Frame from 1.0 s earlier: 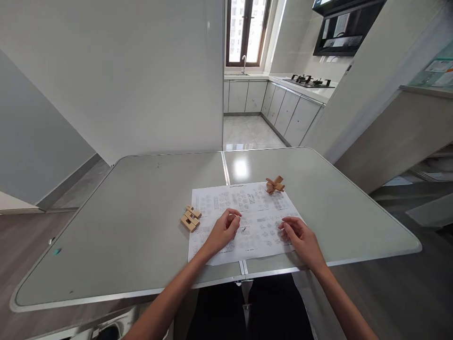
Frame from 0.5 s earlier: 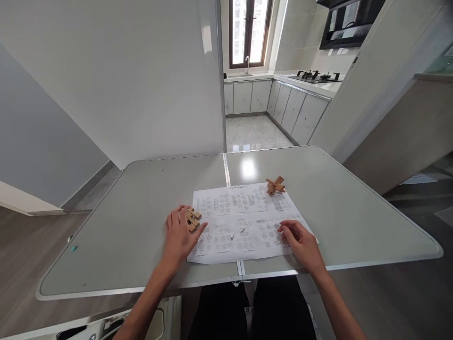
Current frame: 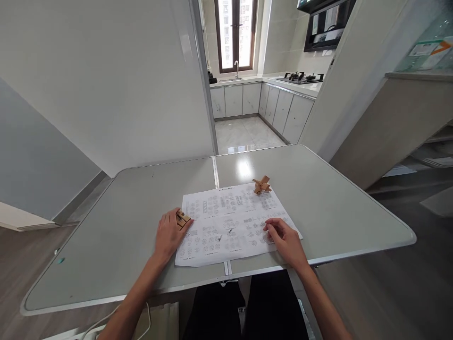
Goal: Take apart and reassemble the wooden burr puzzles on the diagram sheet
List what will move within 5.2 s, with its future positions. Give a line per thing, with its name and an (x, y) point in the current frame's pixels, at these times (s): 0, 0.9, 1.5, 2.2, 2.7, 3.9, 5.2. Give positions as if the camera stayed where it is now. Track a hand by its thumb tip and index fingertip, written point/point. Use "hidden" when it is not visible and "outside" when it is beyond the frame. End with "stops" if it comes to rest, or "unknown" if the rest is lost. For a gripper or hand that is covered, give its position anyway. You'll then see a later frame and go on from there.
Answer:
light wooden burr puzzle: (183, 219) (244, 241) (230, 239) (219, 244) (222, 251) (221, 248) (214, 244)
light notched wooden piece: hidden hidden (247, 239) (247, 239) (230, 251) (221, 245) (211, 242)
light notched wooden piece: hidden hidden (240, 240) (240, 240) (240, 240) (240, 240) (221, 244)
left hand: (190, 219)/(180, 209) (254, 253)/(250, 229) (237, 250)/(231, 226) (225, 259)/(220, 232) (227, 266)/(220, 236) (225, 268)/(219, 238) (222, 260)/(214, 236)
right hand: (267, 223)/(266, 225) (268, 222)/(266, 224) (257, 234)/(255, 234) (251, 244)/(249, 243) (242, 257)/(234, 246) (241, 250)/(240, 240) (228, 254)/(219, 233)

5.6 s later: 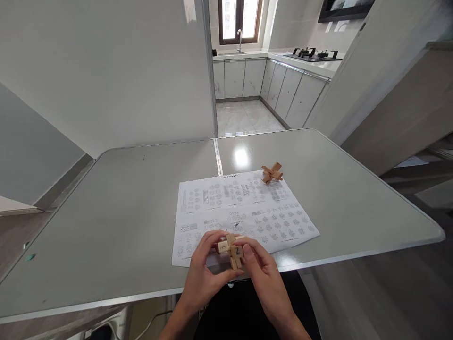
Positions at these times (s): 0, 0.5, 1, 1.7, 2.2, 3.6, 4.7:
darker wooden burr puzzle: (272, 174) (272, 174) (272, 174) (272, 174) (272, 174) (256, 177) (218, 201)
light wooden burr puzzle: (232, 251) (235, 254) (241, 248) (290, 195) (286, 194) stops
light notched wooden piece: (227, 246) (234, 248) (239, 248) hidden hidden hidden hidden
left hand: (241, 269)/(229, 237) (244, 275)/(232, 240) (241, 270)/(233, 230) (237, 254)/(238, 244) (239, 252)/(240, 248) (252, 180)/(247, 182) (221, 216)/(212, 187)
right hand: (246, 246)/(233, 241) (244, 246)/(237, 244) (251, 237)/(246, 245) (294, 197)/(297, 199) (285, 211)/(281, 213) (280, 209)/(277, 212) (220, 208)/(218, 209)

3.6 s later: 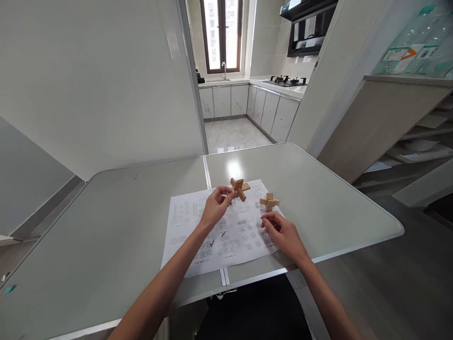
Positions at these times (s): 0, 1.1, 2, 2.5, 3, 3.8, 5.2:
darker wooden burr puzzle: (239, 190) (207, 214) (200, 209) (203, 223) (196, 215) (207, 210) (206, 215)
left hand: (235, 193)/(232, 195) (209, 229)/(201, 201) (204, 219)/(201, 201) (201, 210)/(207, 206) (186, 202)/(197, 205) (211, 226)/(199, 199) (216, 227)/(204, 201)
right hand: (263, 218)/(262, 221) (209, 221)/(207, 222) (208, 219)/(204, 211) (212, 210)/(211, 212) (209, 213)/(212, 215) (214, 211)/(221, 220) (212, 209)/(212, 212)

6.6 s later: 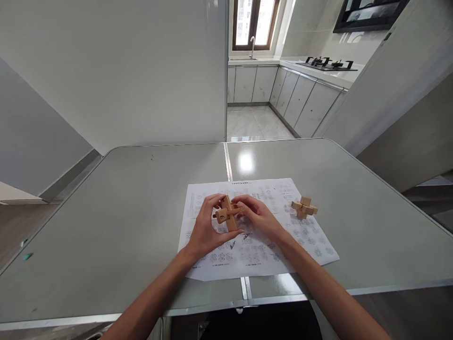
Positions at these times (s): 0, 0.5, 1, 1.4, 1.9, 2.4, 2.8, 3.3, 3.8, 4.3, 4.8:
darker wooden burr puzzle: (227, 213) (226, 211) (225, 210) (225, 208) (224, 208) (229, 199) (232, 201) (228, 210) (226, 210) (227, 208) (223, 205)
left hand: (242, 232)/(227, 197) (241, 227)/(226, 194) (237, 225)/(224, 195) (236, 221)/(224, 194) (237, 219)/(225, 197) (217, 202)/(227, 198) (226, 210)/(227, 202) (235, 230)/(232, 197) (229, 221)/(236, 207) (230, 223)/(235, 205) (231, 213)/(225, 198)
right hand: (239, 202)/(232, 204) (237, 206)/(234, 212) (234, 214)/(229, 217) (232, 216)/(225, 215) (231, 217)/(229, 217) (235, 209)/(231, 210) (240, 205)/(238, 213) (237, 211)/(241, 220) (237, 215)/(243, 228) (240, 210)/(248, 224) (231, 216)/(229, 210)

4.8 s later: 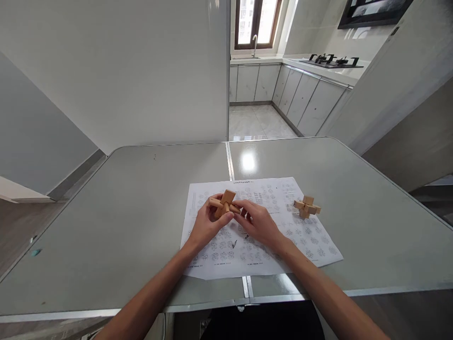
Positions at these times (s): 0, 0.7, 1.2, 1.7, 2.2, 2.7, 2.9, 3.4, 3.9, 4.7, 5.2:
darker wooden burr puzzle: (225, 204) (230, 208) (229, 204) (229, 208) (231, 214) (232, 214) (232, 214) (231, 213) (233, 214) (224, 203) (219, 203)
left hand: (233, 213)/(226, 197) (239, 227)/(228, 194) (232, 215)/(229, 196) (237, 222)/(227, 196) (241, 231)/(233, 199) (246, 234)/(232, 198) (244, 232)/(233, 199) (243, 231)/(234, 199) (247, 235)/(237, 199) (233, 213)/(228, 196) (229, 207)/(224, 195)
right hand: (232, 215)/(230, 209) (236, 208)/(233, 217) (236, 208)/(241, 221) (245, 200)/(240, 212) (239, 204)/(250, 217) (241, 200)/(248, 217) (239, 203)/(247, 220) (240, 203)/(243, 218) (242, 203)/(244, 224) (235, 214)/(230, 216) (237, 214)/(228, 218)

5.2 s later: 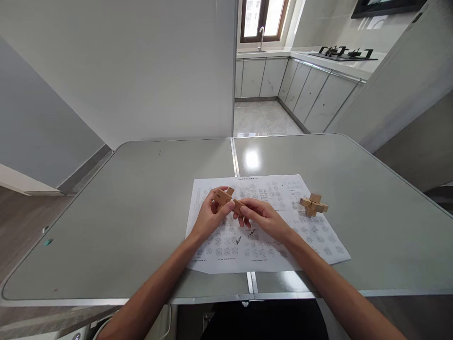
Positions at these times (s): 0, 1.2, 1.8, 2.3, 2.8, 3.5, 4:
darker wooden burr puzzle: (223, 197) (225, 197) (229, 195) (228, 189) (232, 194) stops
darker notched wooden piece: (239, 209) (239, 198) (235, 204) (237, 205) (240, 204) (240, 208) (242, 208)
left hand: (233, 202)/(228, 190) (219, 189)/(226, 201) (222, 191)/(228, 196) (224, 195)/(225, 183) (229, 203)/(225, 184) (225, 198)/(227, 193) (227, 200)/(230, 192)
right hand: (242, 208)/(233, 213) (246, 197)/(243, 200) (241, 203)/(238, 203) (244, 200)/(241, 200) (240, 204)/(252, 220) (240, 207)/(254, 222) (241, 209)/(253, 223)

